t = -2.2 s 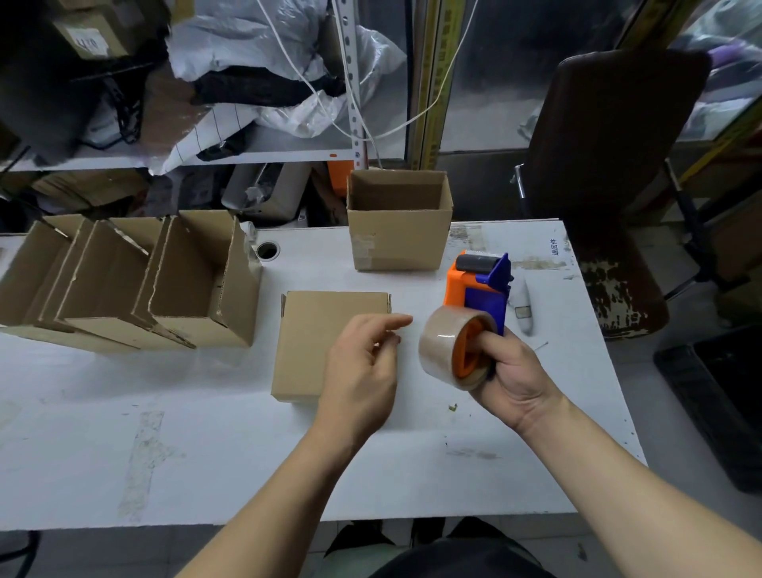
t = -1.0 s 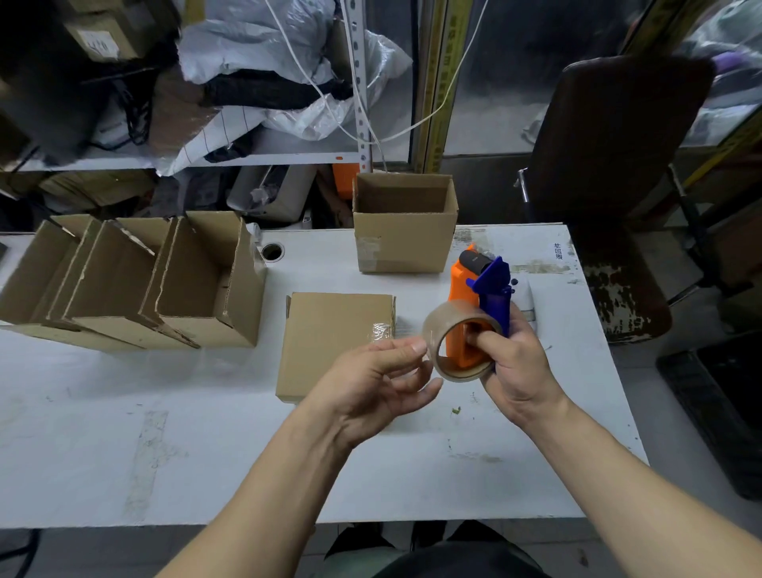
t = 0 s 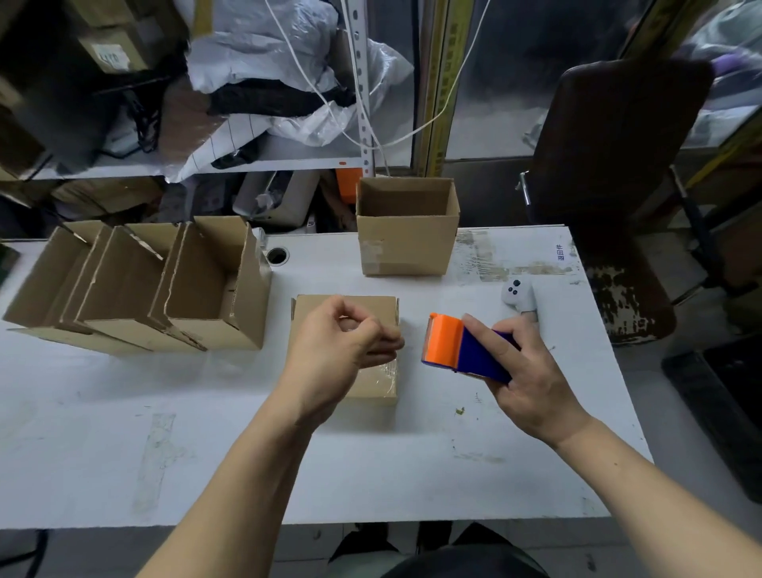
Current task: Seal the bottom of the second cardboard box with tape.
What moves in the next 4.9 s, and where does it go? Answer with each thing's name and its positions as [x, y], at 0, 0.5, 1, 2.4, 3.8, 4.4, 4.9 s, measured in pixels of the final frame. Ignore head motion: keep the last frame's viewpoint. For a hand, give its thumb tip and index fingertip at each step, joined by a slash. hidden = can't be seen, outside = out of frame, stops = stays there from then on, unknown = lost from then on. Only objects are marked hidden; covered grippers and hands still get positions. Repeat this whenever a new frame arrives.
orange and blue tape dispenser: [467, 349] [460, 371] [450, 376] [463, 403] stops
brown cardboard box: [344, 348] [344, 348] [344, 348] [344, 348] [339, 342] [337, 340] [341, 315]
left hand: [374, 326]/[370, 324] [365, 365]/[358, 363] [401, 368]/[401, 367] [366, 371]/[362, 370] [318, 359]/[303, 353] [273, 367]/[285, 370] [277, 310]/[314, 347]
right hand: [483, 363]/[471, 311] [488, 386]/[455, 344] [474, 391]/[442, 355] [408, 376]/[405, 379] [385, 365]/[398, 398] [391, 366]/[401, 395] [417, 358]/[405, 368]

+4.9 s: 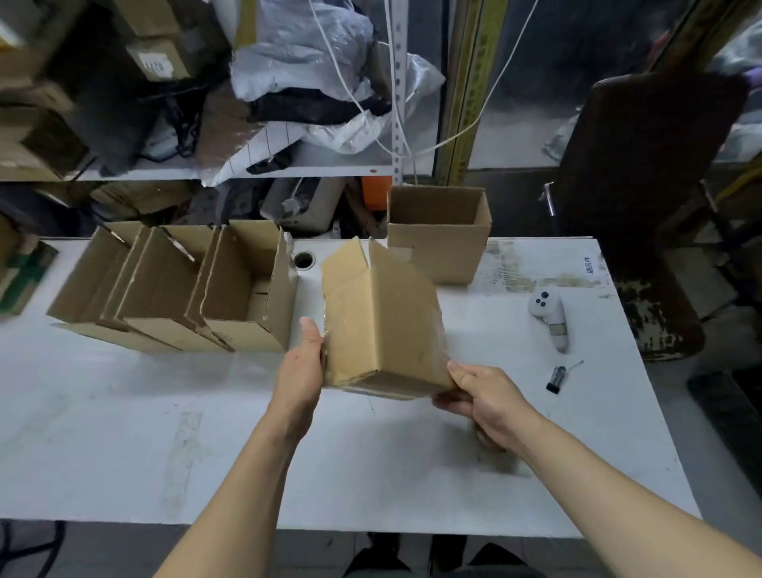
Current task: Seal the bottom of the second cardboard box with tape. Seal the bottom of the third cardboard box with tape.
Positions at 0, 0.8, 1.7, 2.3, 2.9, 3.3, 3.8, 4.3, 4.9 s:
brown cardboard box: [381, 322] [404, 323] [430, 293] [440, 276] stops
brown cardboard box: [250, 286] [250, 286] [250, 286] [250, 286] [250, 286] [250, 286] [250, 286] [256, 286] [320, 368]
left hand: [315, 315]/[347, 353] [325, 315]/[336, 339] [363, 331]/[380, 318] [382, 308]/[391, 294] [366, 356]/[370, 363] [290, 375]/[300, 387] [243, 368]/[240, 352] [248, 363]/[250, 350] [244, 397]/[244, 372]
right hand: [448, 367]/[436, 377] [479, 336]/[449, 332] [478, 322]/[467, 306] [473, 303]/[475, 289] [479, 342]/[485, 319] [401, 343]/[391, 326] [298, 284]/[291, 265] [294, 280]/[293, 250] [371, 369]/[374, 336]

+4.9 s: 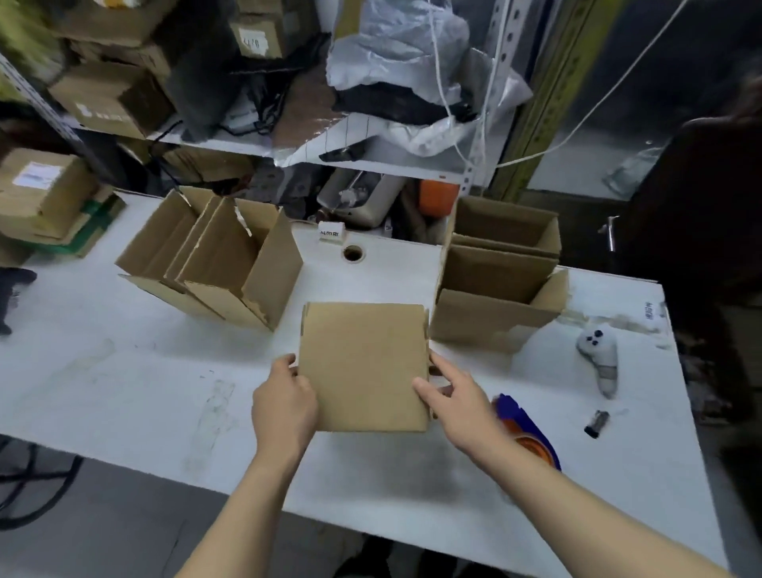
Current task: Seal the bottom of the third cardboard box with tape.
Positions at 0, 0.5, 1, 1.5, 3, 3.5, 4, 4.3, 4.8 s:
brown cardboard box: [364, 366] [416, 397] [418, 397] [429, 393] [407, 390] [401, 397] [401, 398] stops
left hand: [288, 380]/[289, 355] [350, 385]/[359, 402] [419, 394]/[372, 391] [388, 371]/[368, 373] [415, 395]/[355, 348] [410, 401]/[355, 358] [442, 413]/[388, 361] [434, 416]/[388, 364] [432, 412]/[387, 364]
right hand: [416, 377]/[422, 344] [454, 409]/[470, 389] [460, 402]/[462, 397] [481, 409]/[472, 408] [445, 394]/[448, 376] [449, 409]/[455, 405] [456, 390]/[462, 412] [459, 385]/[471, 404] [451, 408]/[463, 430]

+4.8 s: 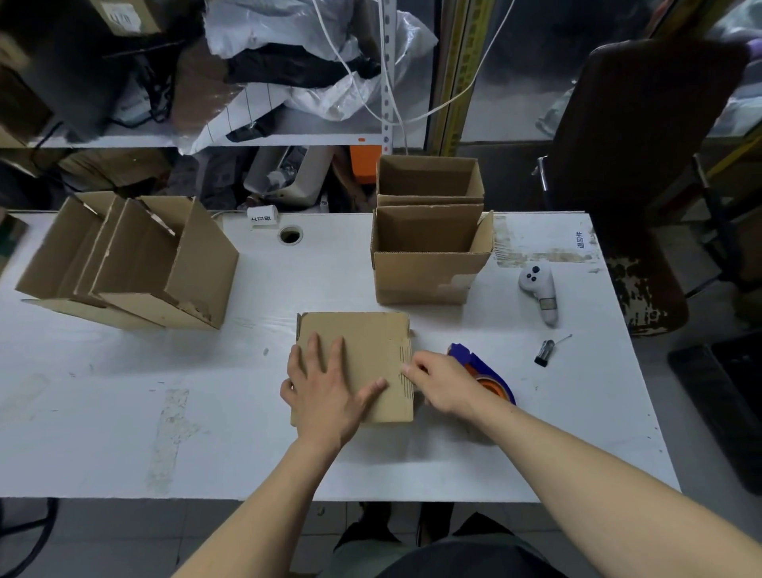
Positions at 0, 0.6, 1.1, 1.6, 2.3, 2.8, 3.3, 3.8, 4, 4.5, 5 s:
orange and blue tape dispenser: [486, 379] [486, 379] [474, 387] [474, 357] [457, 370] [453, 384] [456, 379] [451, 376] [449, 368] [482, 387] [492, 386]
left hand: [383, 373]/[334, 337] [385, 376]/[338, 340] [388, 375]/[343, 337] [436, 336]/[440, 356] [395, 355]/[402, 363] [378, 354]/[384, 361] [358, 345]/[363, 350] [347, 325]/[354, 335] [403, 338]/[401, 331] [415, 340]/[409, 335] [394, 336]/[386, 332]
right hand: [402, 366]/[416, 384] [408, 385]/[421, 402] [490, 384]/[487, 373] [467, 380]/[474, 329] [470, 381]/[454, 331] [468, 386]/[450, 340] [470, 382]/[451, 336] [481, 373]/[451, 335] [469, 373]/[450, 326] [485, 386]/[482, 356] [425, 353]/[431, 351]

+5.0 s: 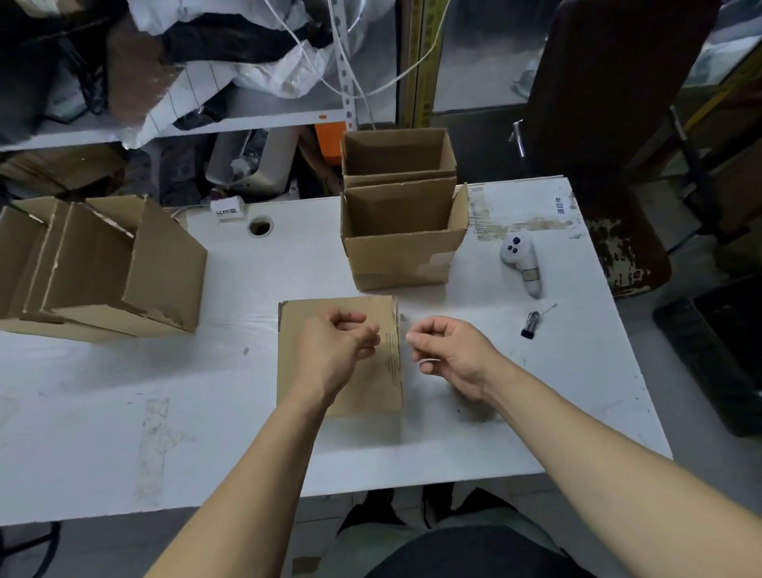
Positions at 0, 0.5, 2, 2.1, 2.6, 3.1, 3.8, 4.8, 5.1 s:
orange and blue tape dispenser: [476, 403] [476, 403] [476, 403] [476, 403] [463, 356] [446, 342] [461, 329] [474, 368] [474, 368]
left hand: [372, 326]/[364, 322] [364, 327]/[364, 326] [355, 330]/[348, 322] [359, 334]/[350, 325] [404, 338]/[400, 335] [402, 318]/[403, 353] [354, 307]/[369, 321] [380, 315]/[392, 328] [379, 331]/[387, 342]
right hand: [406, 340]/[412, 337] [411, 326]/[408, 330] [396, 336]/[402, 354] [422, 337]/[420, 340] [466, 358]/[480, 340] [459, 348]/[441, 298] [474, 344]/[460, 287] [426, 322]/[403, 325] [410, 348]/[415, 349]

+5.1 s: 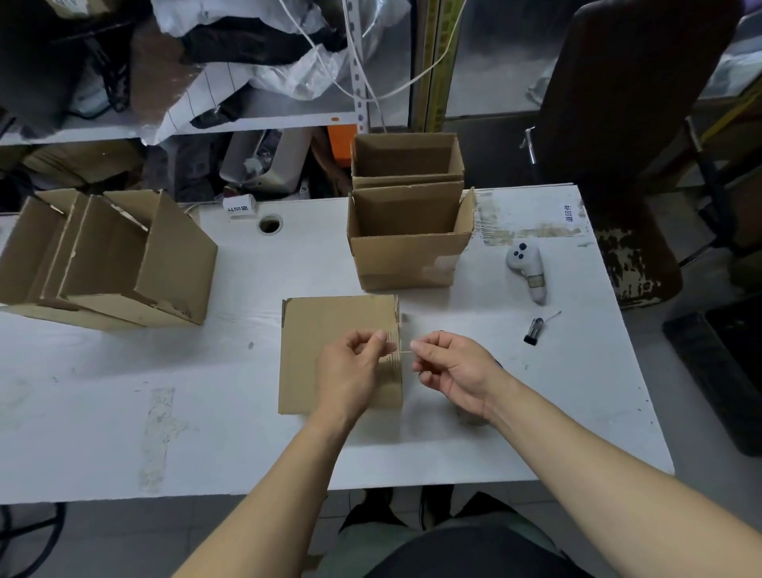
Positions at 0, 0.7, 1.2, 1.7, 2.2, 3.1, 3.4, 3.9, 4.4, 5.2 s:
orange and blue tape dispenser: [472, 415] [472, 415] [472, 415] [472, 415] [462, 370] [443, 339] [435, 342] [436, 336] [464, 375] [471, 366]
left hand: [380, 329]/[388, 341] [378, 342]/[372, 353] [388, 342]/[353, 342] [361, 344]/[358, 338] [378, 356]/[361, 343] [395, 322]/[408, 333] [379, 322]/[387, 331] [389, 327]/[391, 341] [396, 321]/[400, 338] [380, 360]/[372, 373]
right hand: [410, 348]/[416, 349] [409, 346]/[408, 353] [392, 366]/[389, 355] [393, 364]/[398, 379] [481, 365]/[476, 349] [453, 350]/[446, 297] [459, 345]/[440, 299] [468, 345]/[444, 299] [454, 346]/[447, 317] [415, 369]/[415, 376]

